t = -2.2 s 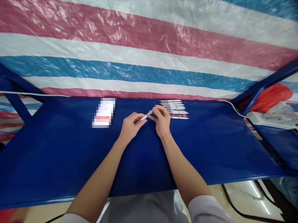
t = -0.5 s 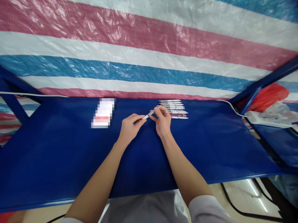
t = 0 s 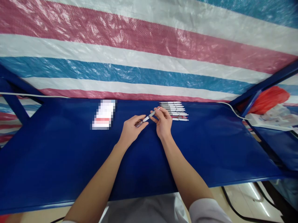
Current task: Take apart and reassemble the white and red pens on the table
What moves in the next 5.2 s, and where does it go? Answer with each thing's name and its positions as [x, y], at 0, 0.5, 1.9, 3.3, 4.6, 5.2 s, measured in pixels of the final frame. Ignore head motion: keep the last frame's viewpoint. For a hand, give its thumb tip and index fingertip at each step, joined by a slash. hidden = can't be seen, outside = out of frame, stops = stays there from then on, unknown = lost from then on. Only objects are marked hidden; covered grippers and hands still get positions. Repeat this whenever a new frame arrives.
white pen barrel: [144, 121] [146, 120] [144, 122] [141, 120] [141, 120] [135, 117]
gray pen grip section: [153, 113] [153, 113] [151, 113] [167, 117] hidden [173, 129]
black ink refill: hidden hidden [147, 119] [146, 116] [146, 115] [141, 111]
left hand: [148, 123]/[147, 116] [147, 122]/[149, 121] [145, 122]/[148, 119] [144, 122]/[146, 117] [144, 122]/[145, 116] [139, 117]/[141, 111]
right hand: [156, 109]/[158, 108] [157, 110]/[158, 107] [155, 110]/[155, 106] [169, 119]/[166, 115] [165, 121]/[160, 119] [154, 110]/[152, 106]

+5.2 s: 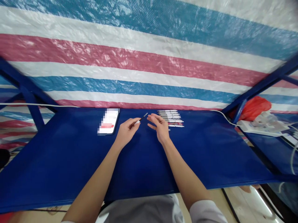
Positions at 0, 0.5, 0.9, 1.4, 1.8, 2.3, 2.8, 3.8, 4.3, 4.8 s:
white pen barrel: [137, 123] [139, 126] [139, 125] [141, 127] [143, 127] [139, 128] [138, 125] [141, 127] [141, 125] [140, 125]
black ink refill: [142, 118] [144, 122] [145, 123] [147, 123] [150, 122] [152, 121] [148, 124] [148, 124] [148, 125] [147, 128]
left hand: [140, 123]/[141, 119] [142, 126]/[144, 121] [142, 126]/[142, 123] [145, 128]/[144, 124] [144, 127]/[146, 125] [141, 124]/[143, 123] [138, 121]/[136, 119] [144, 128]/[142, 126] [143, 126]/[140, 124] [140, 122]/[137, 119]
right hand: [152, 117]/[151, 114] [150, 118]/[149, 117] [149, 119]/[149, 118] [149, 120]/[149, 119] [156, 117]/[155, 115] [160, 115]/[160, 113] [153, 118]/[151, 115] [151, 119]/[149, 116] stops

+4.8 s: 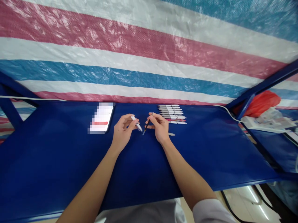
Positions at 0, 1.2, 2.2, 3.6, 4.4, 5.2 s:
white pen barrel: [137, 124] [135, 125] [135, 124] [135, 124] [132, 121] [136, 122]
black ink refill: [146, 126] [149, 123] [147, 125] [149, 123] [148, 122] [142, 112]
left hand: [137, 121]/[134, 116] [135, 120]/[133, 115] [135, 120]/[133, 115] [137, 123]/[134, 116] [133, 122]/[131, 117] [137, 124]/[141, 120]
right hand: [150, 117]/[149, 114] [152, 117]/[151, 116] [153, 116]/[151, 113] [155, 115]/[154, 112] [152, 117]/[151, 115] [150, 99]/[149, 96]

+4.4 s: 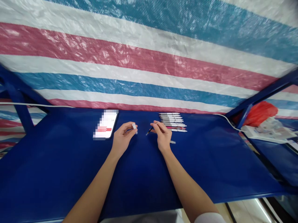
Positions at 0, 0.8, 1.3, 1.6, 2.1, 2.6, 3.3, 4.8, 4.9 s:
white pen barrel: [135, 128] [139, 129] [139, 129] [140, 129] [141, 130] [140, 132] [140, 132] [136, 130] [137, 130]
gray pen grip section: [172, 142] [172, 142] [172, 142] [172, 142] [172, 142] hidden hidden [148, 127] [149, 125]
black ink refill: [150, 129] [145, 119] [145, 121] [143, 124] [144, 125] [143, 123] [144, 123] [139, 120] [140, 121]
left hand: [137, 129]/[134, 124] [140, 131]/[144, 127] [140, 131]/[144, 128] [141, 132]/[143, 127] [142, 133]/[143, 126] [142, 132]/[143, 126] [143, 132]/[143, 126] [140, 130]/[138, 124] [140, 130]/[140, 125]
right hand: [154, 124]/[153, 123] [153, 108]/[151, 105] [152, 109]/[150, 107] [145, 120]/[142, 118] [146, 125]/[145, 121] [167, 140]/[163, 139] [167, 138]/[162, 135] [150, 123]/[150, 120] [151, 121]/[151, 118]

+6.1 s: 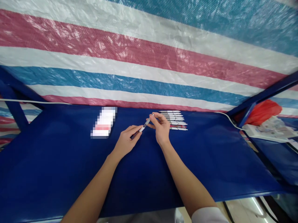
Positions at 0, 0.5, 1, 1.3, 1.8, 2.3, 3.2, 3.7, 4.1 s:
gray pen grip section: [148, 121] [150, 127] stops
right hand: [152, 116]/[153, 113] [153, 122]/[154, 119] [154, 123]/[156, 124] [153, 123]/[154, 121] [152, 123]/[156, 125] [153, 123]/[154, 122] [153, 122]/[154, 121] [156, 122]/[154, 119] [153, 122]/[155, 122]

